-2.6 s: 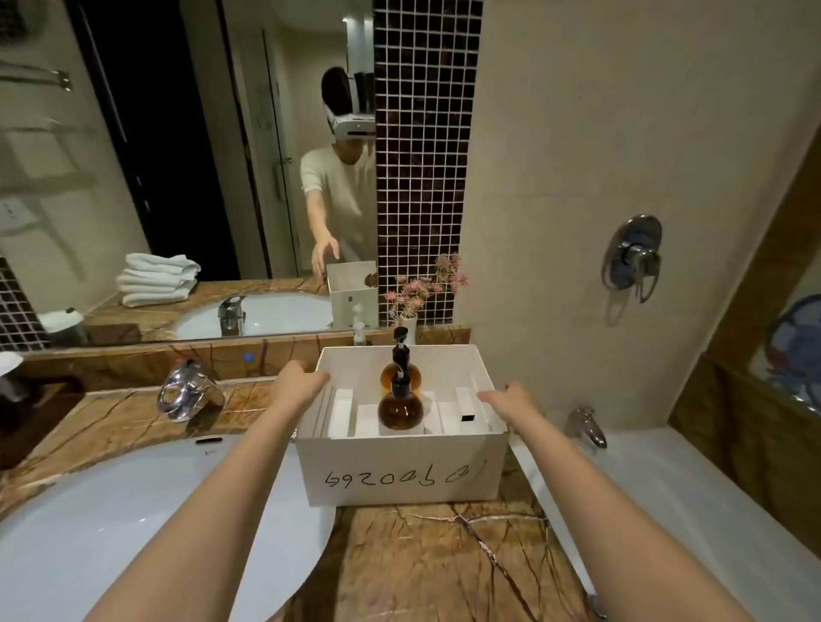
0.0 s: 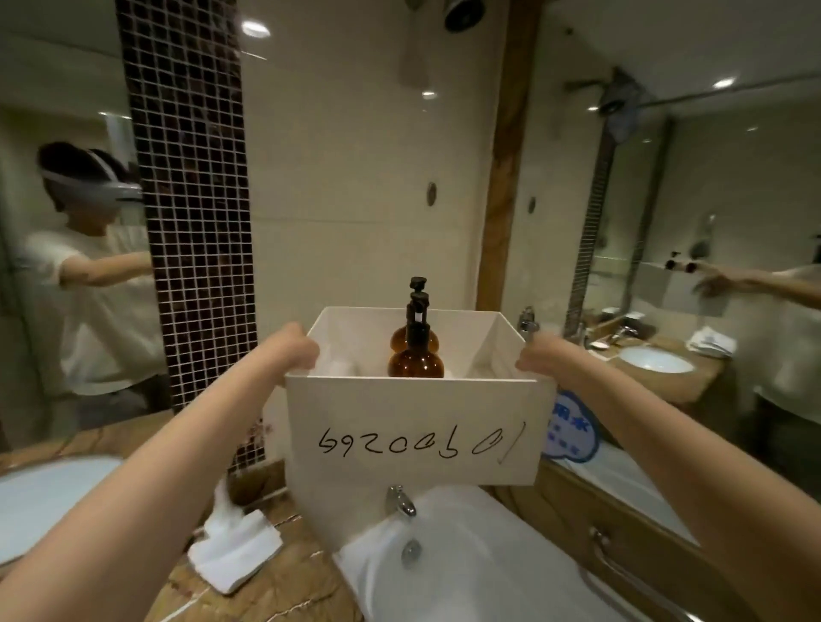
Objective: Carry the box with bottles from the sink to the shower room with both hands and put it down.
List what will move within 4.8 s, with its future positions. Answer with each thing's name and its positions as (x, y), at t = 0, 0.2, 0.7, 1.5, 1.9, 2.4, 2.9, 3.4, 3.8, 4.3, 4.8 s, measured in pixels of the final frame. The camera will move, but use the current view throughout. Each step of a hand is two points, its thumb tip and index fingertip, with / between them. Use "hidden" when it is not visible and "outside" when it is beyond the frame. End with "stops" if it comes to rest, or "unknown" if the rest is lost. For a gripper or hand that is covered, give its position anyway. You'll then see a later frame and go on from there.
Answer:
white box with handwritten number: (414, 400) (483, 401) (771, 533) hidden hidden hidden hidden hidden hidden hidden hidden
amber pump bottle with white label: (416, 364) (484, 366) (783, 476) hidden hidden hidden hidden hidden hidden hidden hidden
amber pump bottle with yellow label: (413, 337) (483, 338) (784, 431) hidden hidden hidden hidden hidden hidden hidden hidden
left hand: (303, 360)/(300, 345) (377, 347)/(379, 340) (589, 396)/(596, 395) unknown
right hand: (522, 363)/(527, 363) (604, 379)/(608, 379) outside unknown

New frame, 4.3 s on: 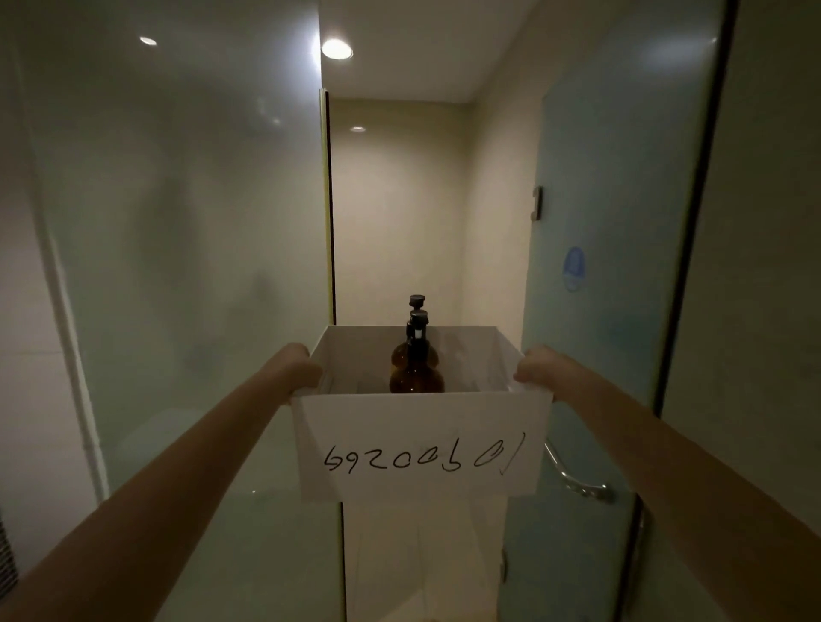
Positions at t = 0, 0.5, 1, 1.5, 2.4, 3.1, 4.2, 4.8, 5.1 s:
white box with handwritten number: (418, 414) (412, 357) (421, 322) (420, 306) (379, 286) (326, 288) (293, 339) (291, 391) (291, 421)
amber pump bottle with white label: (417, 378) (412, 335) (420, 307) (419, 293) (378, 277) (322, 280) (290, 335) (289, 389) (289, 419)
amber pump bottle with yellow label: (414, 353) (411, 320) (419, 296) (418, 285) (376, 271) (312, 277) (272, 335) (272, 390) (272, 420)
left hand: (311, 382)/(315, 377) (343, 336)/(345, 332) (372, 306)/(374, 304) (379, 294)/(381, 292) (346, 277)/(346, 277) (298, 285)/(295, 285) (275, 344)/(268, 347) (276, 403)/(272, 407) (277, 435)/(273, 437)
right hand: (523, 378)/(522, 378) (479, 339)/(485, 342) (470, 311)/(474, 315) (460, 294)/(461, 297) (409, 277)/(409, 280) (339, 277)/(336, 279) (294, 328)/(290, 331) (293, 379)/(289, 382) (291, 407)/(287, 410)

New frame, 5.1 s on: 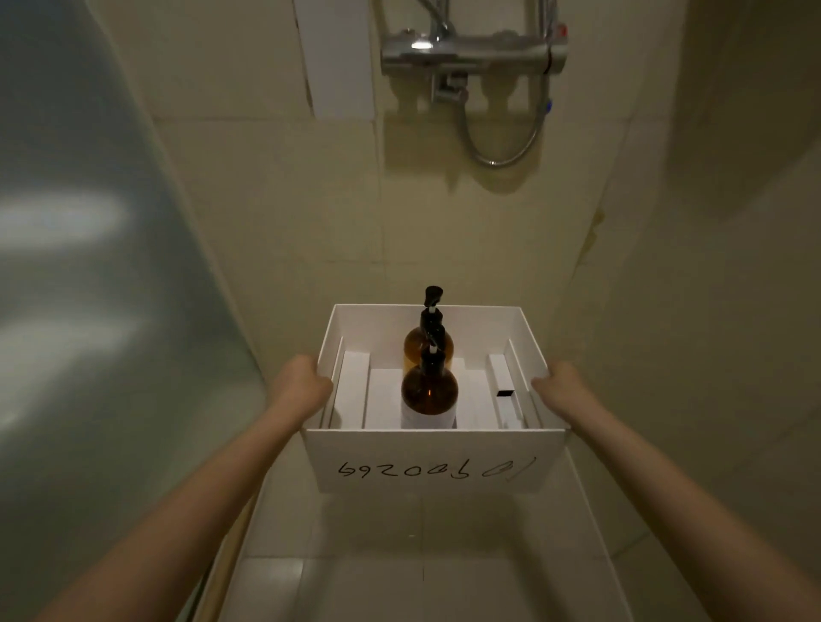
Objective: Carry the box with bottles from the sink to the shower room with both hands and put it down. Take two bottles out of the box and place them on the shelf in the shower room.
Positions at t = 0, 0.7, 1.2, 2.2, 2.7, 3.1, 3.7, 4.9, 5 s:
white box with handwritten number: (432, 401) (429, 497) (430, 537) (426, 553) stops
amber pump bottle with white label: (430, 391) (427, 485) (427, 526) (425, 552) (425, 552) (427, 551) (404, 547) (396, 474) (398, 464)
amber pump bottle with yellow label: (428, 348) (426, 442) (428, 485) (425, 515) (425, 515) (423, 513) (426, 521) (453, 481) (456, 470)
left hand: (316, 381)/(327, 376) (350, 476)/(357, 471) (360, 516)/(364, 512) (363, 546)/(367, 539) (414, 559)/(403, 525) (437, 561)/(427, 537) (413, 558)/(404, 539) (407, 484)/(397, 451) (409, 472)/(399, 442)
right hand: (536, 379)/(531, 375) (504, 472)/(501, 464) (496, 515)/(494, 512) (488, 544)/(486, 539) (436, 522)/(445, 489) (416, 522)/(422, 499) (417, 531)/(420, 503) (443, 493)/(453, 455) (446, 485)/(458, 443)

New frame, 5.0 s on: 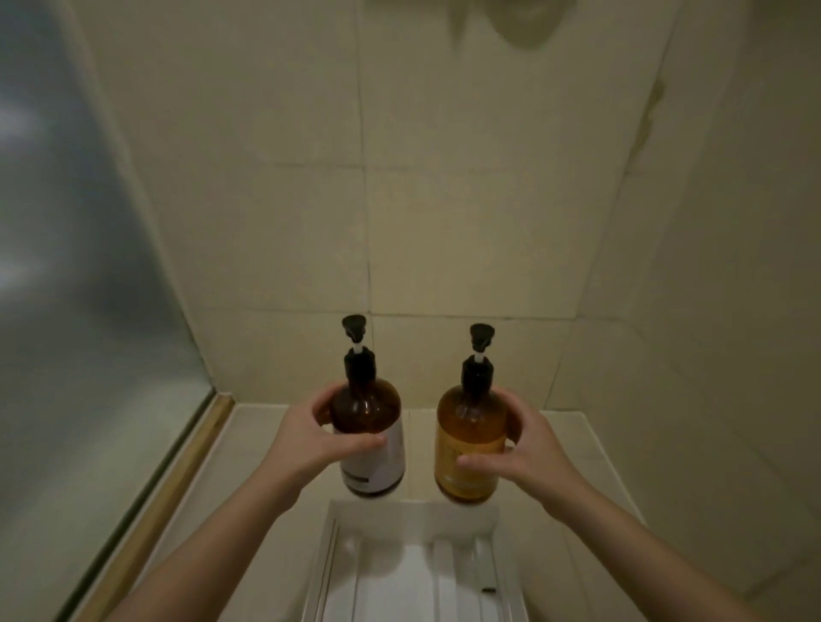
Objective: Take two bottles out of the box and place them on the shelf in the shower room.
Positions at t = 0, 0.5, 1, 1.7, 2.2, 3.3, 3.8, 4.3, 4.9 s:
amber pump bottle with white label: (367, 428) (352, 92) hidden hidden hidden hidden hidden outside outside
amber pump bottle with yellow label: (470, 433) (526, 90) hidden hidden hidden hidden hidden hidden hidden
left hand: (385, 442)/(370, 392) (375, 123)/(347, 56) unknown
right hand: (453, 462)/(471, 393) (496, 138)/(521, 71) unknown

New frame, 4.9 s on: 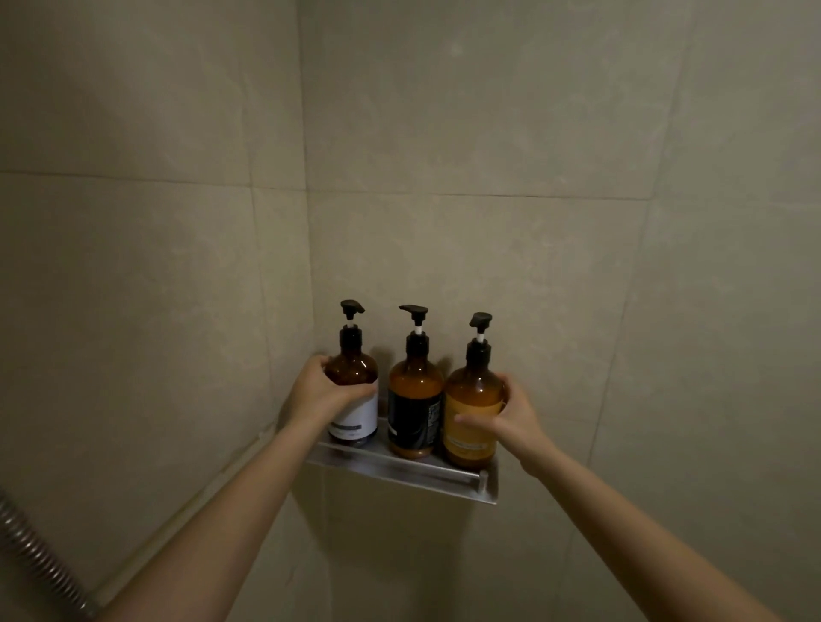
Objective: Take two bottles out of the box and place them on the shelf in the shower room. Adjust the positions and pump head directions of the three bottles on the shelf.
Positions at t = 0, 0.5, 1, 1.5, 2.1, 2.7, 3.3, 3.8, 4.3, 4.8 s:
left hand: (379, 384)/(343, 361) (389, 359)/(369, 335) (435, 390)/(406, 361) (422, 388)/(399, 352) (412, 393)/(397, 352) (418, 390)/(412, 373) (390, 361)/(380, 357) (356, 383)/(343, 348) (339, 381)/(335, 351) (345, 381)/(335, 349)
right hand: (451, 418)/(478, 377) (448, 401)/(481, 358) (455, 395)/(483, 362) (461, 397)/(479, 363) (463, 397)/(473, 362) (464, 398)/(467, 368) stops

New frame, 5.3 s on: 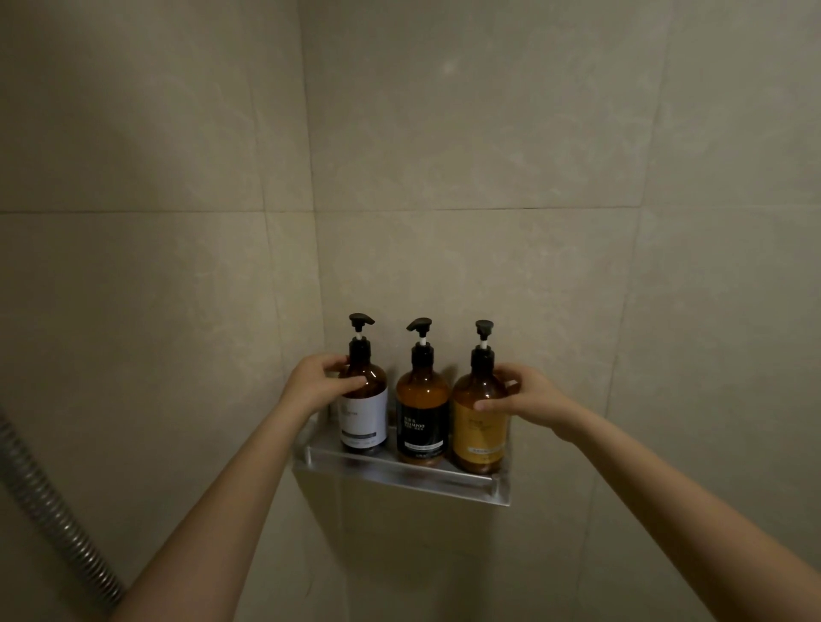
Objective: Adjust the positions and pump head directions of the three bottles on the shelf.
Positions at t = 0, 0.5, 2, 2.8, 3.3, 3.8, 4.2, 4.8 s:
left hand: (363, 380)/(347, 359) (367, 356)/(348, 349) (487, 391)/(469, 355) (472, 387)/(462, 357) (411, 378)/(389, 353) (415, 386)/(403, 367) (415, 387)/(403, 363) (332, 346)/(346, 339)
right hand: (472, 404)/(475, 373) (472, 405)/(474, 374) (479, 318)/(468, 312) (478, 318)/(469, 319) (396, 313)/(410, 320) (398, 317)/(408, 318) (410, 323)/(403, 321) (387, 293)/(381, 294)

